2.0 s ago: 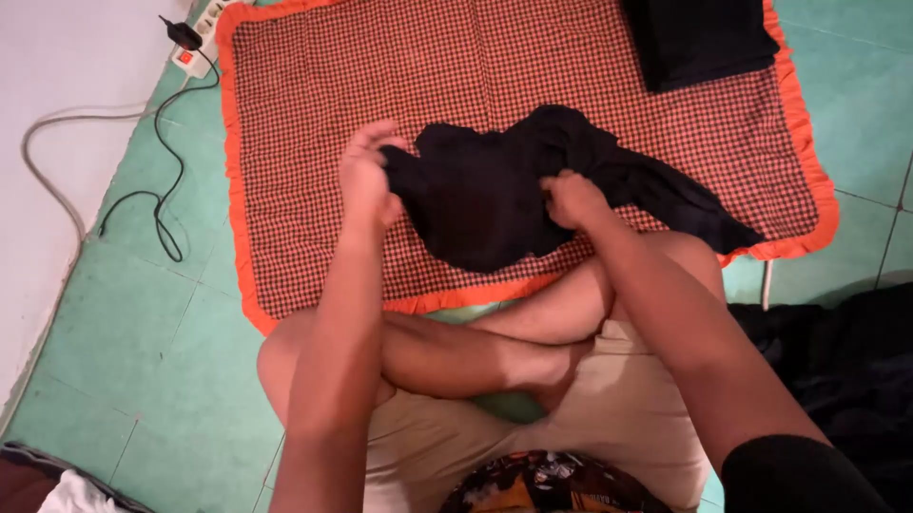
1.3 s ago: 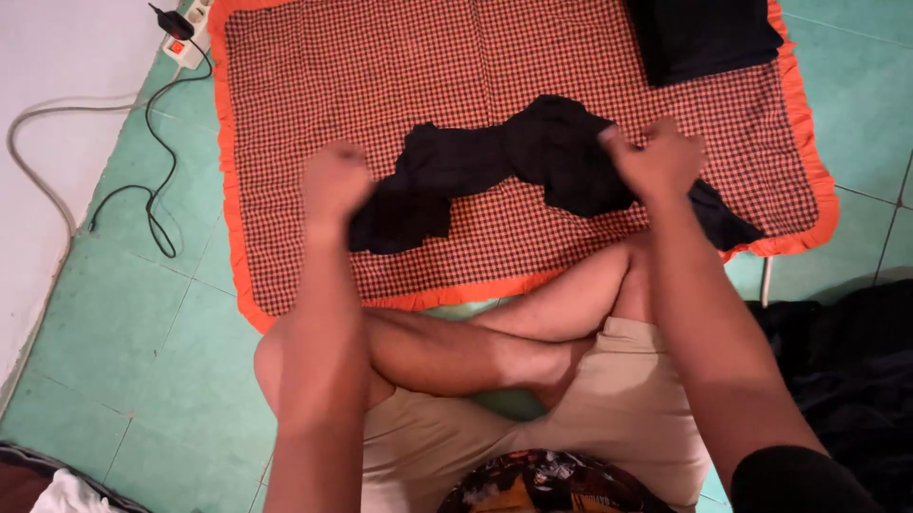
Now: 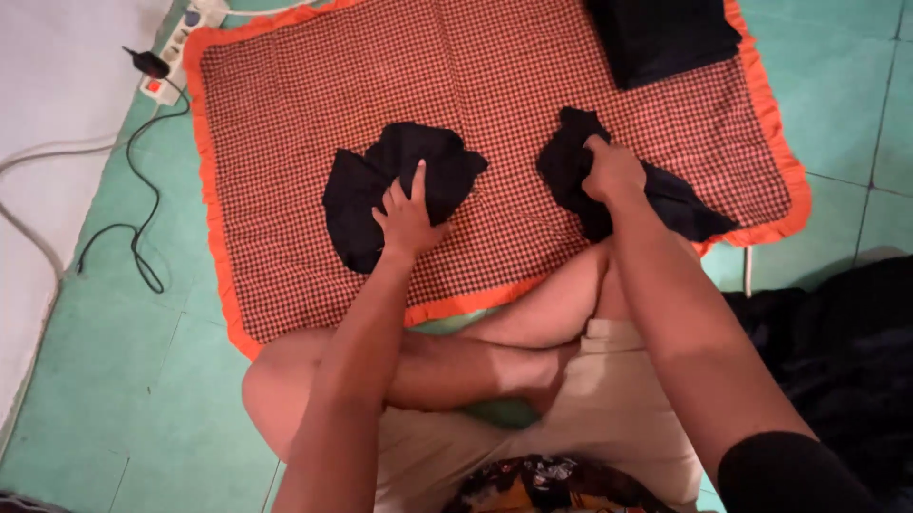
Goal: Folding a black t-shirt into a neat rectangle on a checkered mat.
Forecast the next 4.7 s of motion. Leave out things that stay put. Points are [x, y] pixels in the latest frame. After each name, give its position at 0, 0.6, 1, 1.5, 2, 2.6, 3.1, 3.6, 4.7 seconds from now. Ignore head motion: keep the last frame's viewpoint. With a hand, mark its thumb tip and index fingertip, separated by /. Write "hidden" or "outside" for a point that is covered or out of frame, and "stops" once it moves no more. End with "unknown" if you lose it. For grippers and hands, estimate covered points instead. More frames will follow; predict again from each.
black t-shirt: [397, 178] [523, 152] [599, 187] [482, 163] [442, 189] [436, 185] [416, 186] [387, 191] [445, 184]
crumpled black garment: [606, 182] [780, 191] [788, 275] [775, 267] stops
left hand: [450, 228]/[419, 164] [530, 175]/[550, 120] [584, 222]/[629, 186] [465, 175]/[447, 119] [429, 189]/[428, 183] [402, 197]/[410, 154] [370, 170]/[350, 127] [317, 175]/[288, 134] [440, 213]/[431, 170]
right hand: [593, 182]/[588, 146] [804, 202]/[828, 158] [787, 304]/[825, 291] [500, 230]/[513, 207] [479, 189]/[451, 146] [436, 209]/[439, 202] [450, 254]/[437, 225] [466, 237]/[465, 223] [572, 173]/[574, 158]

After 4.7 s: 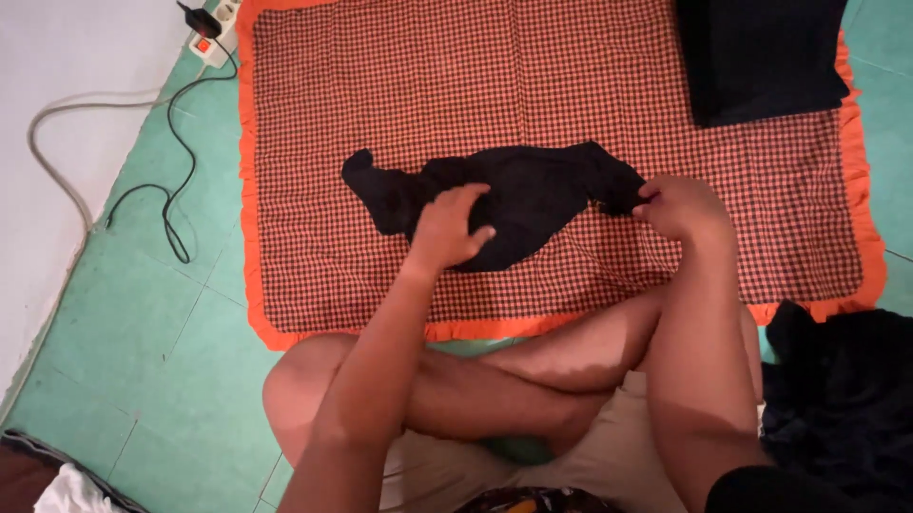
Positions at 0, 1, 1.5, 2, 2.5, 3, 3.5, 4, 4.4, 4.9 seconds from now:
black t-shirt: [499, 200] [499, 174] [500, 204] [491, 202] [476, 185] [505, 236] [510, 245] [532, 196] [541, 128] [547, 128]
left hand: [491, 232]/[489, 185] [467, 242]/[455, 197] [462, 270]/[475, 213] [486, 263]/[478, 241] [432, 212]/[432, 207] [439, 197]/[404, 159] [406, 203]/[397, 187] [401, 151]/[386, 143] [333, 132]/[279, 119] [441, 265]/[425, 280]
right hand: [638, 210]/[641, 193] [690, 145]/[674, 130] [669, 163]/[653, 156] [635, 154]/[660, 141] [683, 159]/[682, 141] [568, 185]/[573, 165] [463, 185]/[469, 170] [535, 113]/[549, 104] outside [485, 281]/[493, 273]

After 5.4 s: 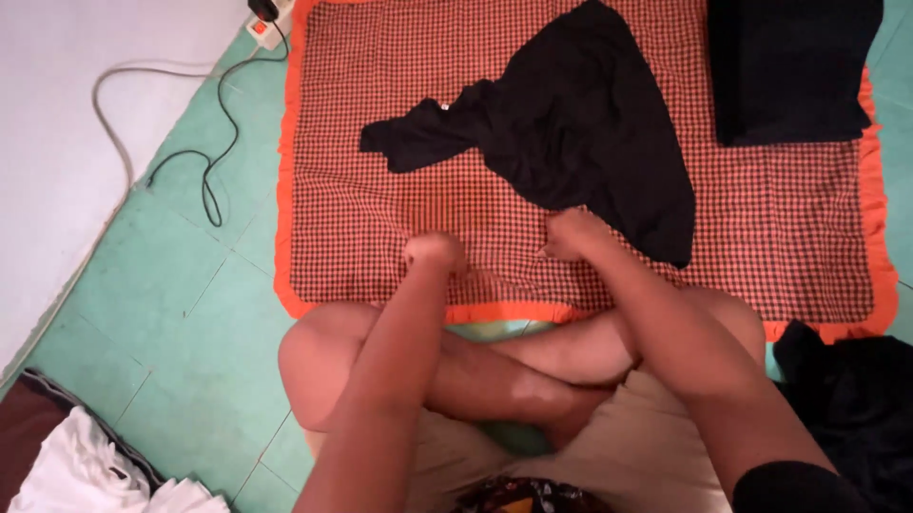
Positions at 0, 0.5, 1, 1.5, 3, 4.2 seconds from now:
black t-shirt: [571, 131] [571, 131] [571, 131] [570, 141] [573, 148] [548, 153]
left hand: [459, 269]/[447, 255] [456, 276]/[438, 263] [460, 249]/[448, 246] [505, 228]/[490, 187] [541, 175]/[552, 145] [440, 227]/[430, 199]
right hand: [548, 248]/[557, 245] [536, 267]/[547, 257] [538, 251]/[543, 243] [671, 199]/[692, 196] [684, 200]/[688, 179] [624, 234]/[660, 223]

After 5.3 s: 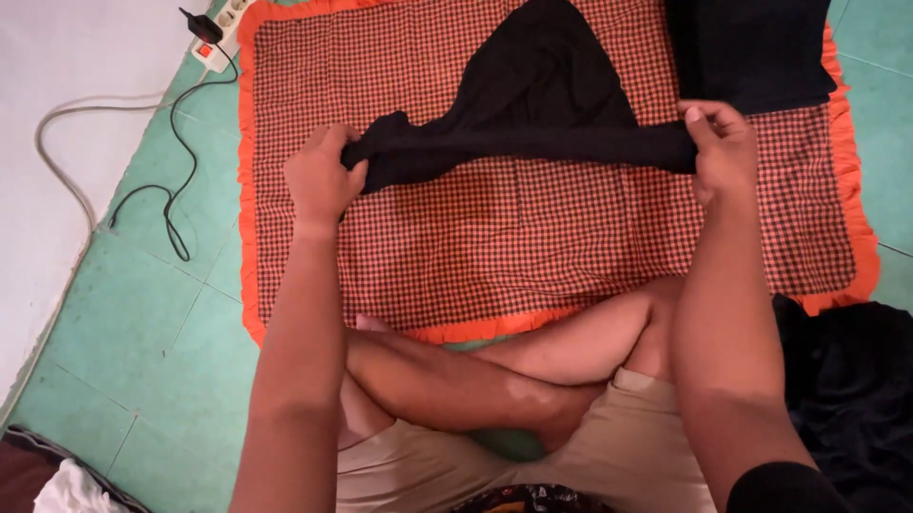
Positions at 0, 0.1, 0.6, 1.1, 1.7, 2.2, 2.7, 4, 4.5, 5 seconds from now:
black t-shirt: [521, 121] [519, 125] [519, 122] [514, 129] [514, 134] [488, 165] [496, 169] [493, 175] [491, 171] [524, 146]
left hand: [360, 161]/[354, 140] [351, 167]/[356, 154] [333, 168]/[355, 148] [350, 154]/[353, 141] [369, 171]/[368, 162] [348, 264]/[328, 256] [472, 199]/[460, 186] [454, 53]/[452, 60] [474, 38]/[483, 15] outside
right hand: [689, 109]/[685, 105] [670, 125]/[668, 126] [685, 125]/[695, 98] [629, 191]/[625, 161] [640, 159]/[641, 149] [637, 198]/[622, 196] [620, 215]/[609, 206] [607, 189]/[616, 204] [608, 211]/[615, 210] [649, 215]/[673, 211]

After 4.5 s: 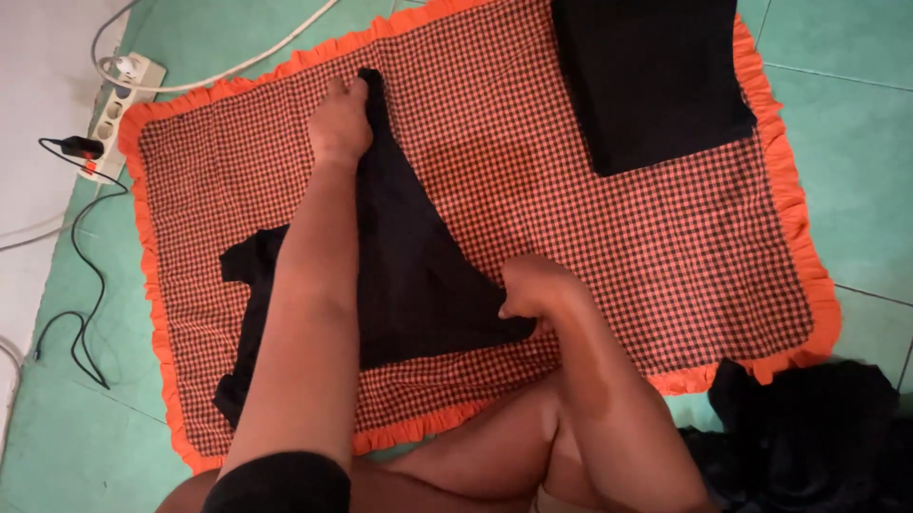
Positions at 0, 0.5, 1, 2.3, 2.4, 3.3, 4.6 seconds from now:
black t-shirt: [382, 271] [403, 249] [415, 260] [451, 242] [443, 253] [399, 275] [375, 252]
left hand: [354, 114]/[361, 86] [316, 21]/[326, 14] [347, 73]/[357, 62] [456, 65]/[451, 1] [440, 105]/[430, 66] [253, 251]/[263, 233] [225, 239]/[227, 235]
right hand: [502, 316]/[515, 307] [548, 316]/[573, 311] [561, 318]/[578, 305] [580, 299]/[609, 277] [575, 286]/[615, 247] [332, 244]/[329, 226] [259, 111]/[264, 122]

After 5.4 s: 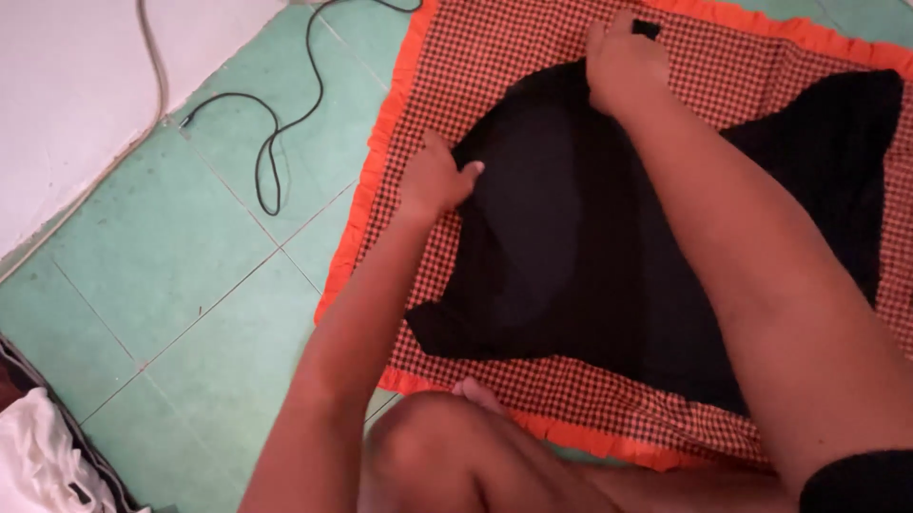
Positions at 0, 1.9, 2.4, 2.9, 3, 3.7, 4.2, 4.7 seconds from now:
black t-shirt: [635, 242] [570, 199] [614, 197] [663, 222] [663, 222] [666, 217] [672, 230] [671, 225]
left hand: [479, 164]/[435, 146] [418, 200]/[402, 201] [423, 251]/[409, 242] [494, 276]/[461, 253] [560, 310]/[542, 278] [518, 280]/[514, 281] [518, 295]/[509, 292] [531, 278]/[523, 274]

